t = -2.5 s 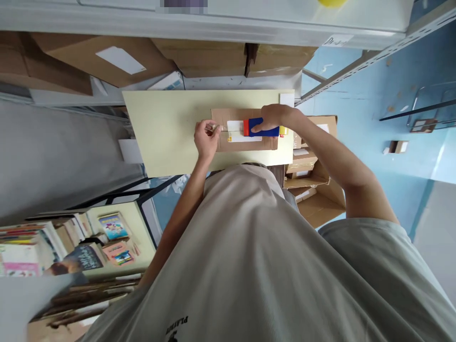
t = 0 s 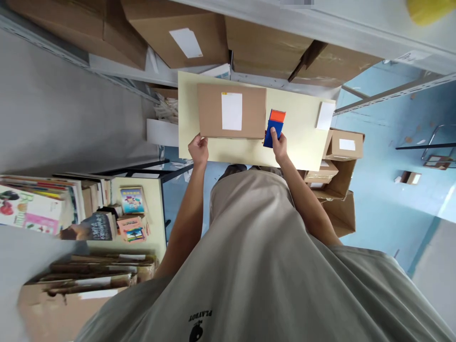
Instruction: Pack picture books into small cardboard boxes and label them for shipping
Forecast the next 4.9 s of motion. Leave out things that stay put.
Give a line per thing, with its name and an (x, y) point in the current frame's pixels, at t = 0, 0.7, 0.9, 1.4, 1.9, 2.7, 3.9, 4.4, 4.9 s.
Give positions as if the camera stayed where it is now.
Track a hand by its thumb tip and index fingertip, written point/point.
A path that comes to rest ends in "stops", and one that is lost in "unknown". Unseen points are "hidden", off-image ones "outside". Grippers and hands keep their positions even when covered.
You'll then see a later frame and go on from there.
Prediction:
small cardboard box: (232, 111) (232, 111) (232, 111) (232, 111) (232, 111) (232, 111) (232, 111) (239, 104) (246, 107)
blue and orange tape dispenser: (274, 128) (283, 145) (285, 149) (299, 157) (304, 159) (297, 133) (291, 133) (286, 142) (280, 151)
left hand: (209, 135)/(207, 134) (247, 145)/(242, 139) (265, 151)/(260, 143) (288, 161)/(286, 154) (293, 161)/(289, 161) (251, 136)/(247, 139) (246, 128)/(245, 133) (255, 124)/(250, 126) unknown

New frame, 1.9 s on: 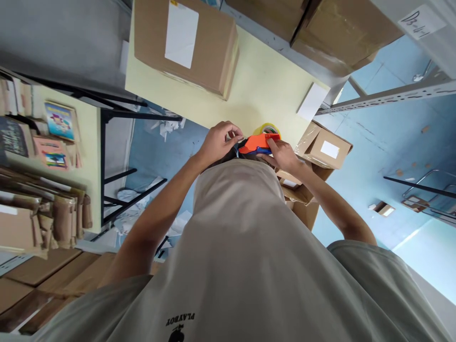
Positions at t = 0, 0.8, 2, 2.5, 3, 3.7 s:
small cardboard box: (185, 42) (185, 42) (185, 42) (192, 36) (203, 44) (216, 56)
blue and orange tape dispenser: (259, 143) (269, 113) (266, 112) (256, 120) (246, 128) (250, 135)
left hand: (242, 137)/(240, 137) (215, 96)/(212, 100) (213, 85)/(213, 92) (216, 78)/(216, 83) unknown
right hand: (254, 154)/(261, 142) (260, 113)/(273, 114) (258, 118)/(271, 113) unknown

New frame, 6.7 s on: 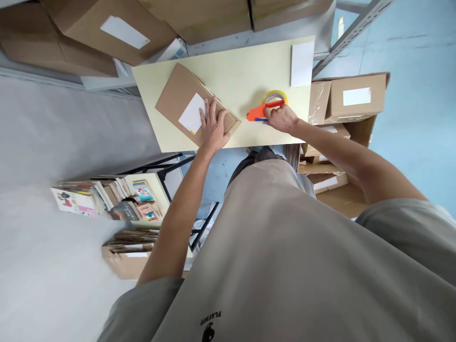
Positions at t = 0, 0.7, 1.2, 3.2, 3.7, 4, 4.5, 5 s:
small cardboard box: (195, 108) (192, 109) (175, 106) (186, 95) (193, 99) (205, 103) (231, 83) (229, 75)
blue and orange tape dispenser: (266, 109) (254, 101) (225, 46) outside stops
left hand: (238, 129)/(230, 111) (230, 129)/(229, 111) (238, 91)/(221, 51) (174, 91)/(181, 92) (177, 95)/(188, 105) (185, 105)/(191, 108) (220, 119)/(210, 110) (194, 102)/(194, 100)
right hand: (263, 117)/(269, 108) (251, 107)/(252, 110) (215, 57)/(236, 55) (245, 80)/(234, 90) (231, 92)/(230, 102) unknown

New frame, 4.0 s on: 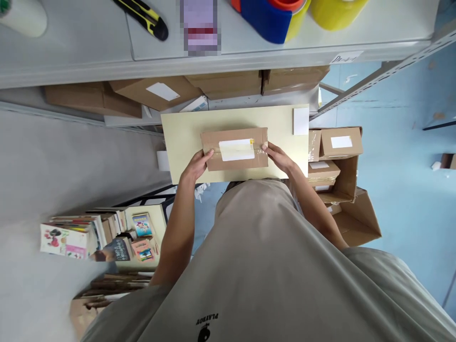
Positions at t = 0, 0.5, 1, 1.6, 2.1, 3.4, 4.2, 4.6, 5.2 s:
small cardboard box: (235, 149) (252, 134) stops
white shipping label: (301, 121) (301, 121) (301, 121) (302, 117) (304, 98) (314, 89) (303, 128) (263, 140) (192, 166)
left hand: (216, 149)/(216, 149) (238, 158)/(228, 150) (222, 146)/(222, 145) (288, 132)/(291, 124) (304, 127)/(296, 115) (310, 136)/(296, 112) (285, 143)/(282, 147) (252, 157)/(250, 159) (195, 175)/(198, 176)

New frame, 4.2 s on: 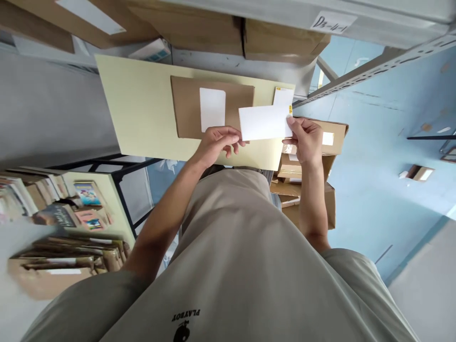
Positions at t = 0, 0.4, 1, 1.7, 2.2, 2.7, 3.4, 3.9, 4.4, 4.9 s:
white shipping label: (265, 123) (216, 129) (119, 145) (112, 154) (106, 139) (114, 141) (152, 134) (198, 130) (191, 146) (210, 115)
white label backing paper: hidden hidden hidden (96, 143) (45, 105) (33, 106) hidden hidden hidden hidden
left hand: (240, 139)/(239, 142) (198, 148)/(198, 149) (119, 158)/(128, 159) (105, 158)/(111, 156) (27, 103)/(44, 121) (69, 77)/(63, 78) unknown
right hand: (289, 113)/(287, 129) (232, 119)/(243, 133) (107, 162)/(111, 159) (99, 155)/(110, 156) (97, 146)/(117, 151) (101, 147)/(128, 153) (144, 132)/(172, 138) (200, 136)/(213, 143) (194, 156)/(206, 161) (211, 120)/(223, 126)

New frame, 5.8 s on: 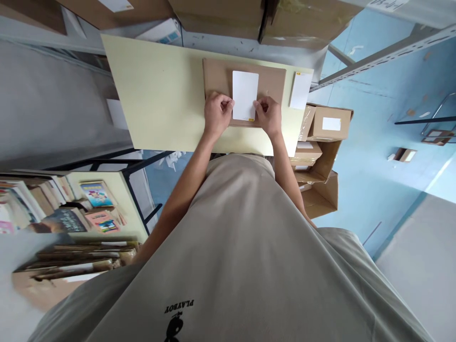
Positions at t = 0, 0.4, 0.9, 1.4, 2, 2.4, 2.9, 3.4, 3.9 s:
left hand: (242, 98)/(231, 103) (240, 97)/(229, 104) (236, 98)/(231, 105) (236, 97)/(230, 106) (235, 99)/(230, 106) (238, 101)/(233, 107) (239, 98)/(236, 91) (246, 104)/(243, 81) (241, 105)/(239, 82)
right hand: (245, 92)/(258, 106) (249, 93)/(256, 105) (252, 96)/(255, 104) (253, 98)/(254, 103) (254, 100)/(254, 103) (250, 100)/(254, 106) (253, 95)/(249, 96) (242, 97)/(244, 76) (243, 123)/(239, 102)

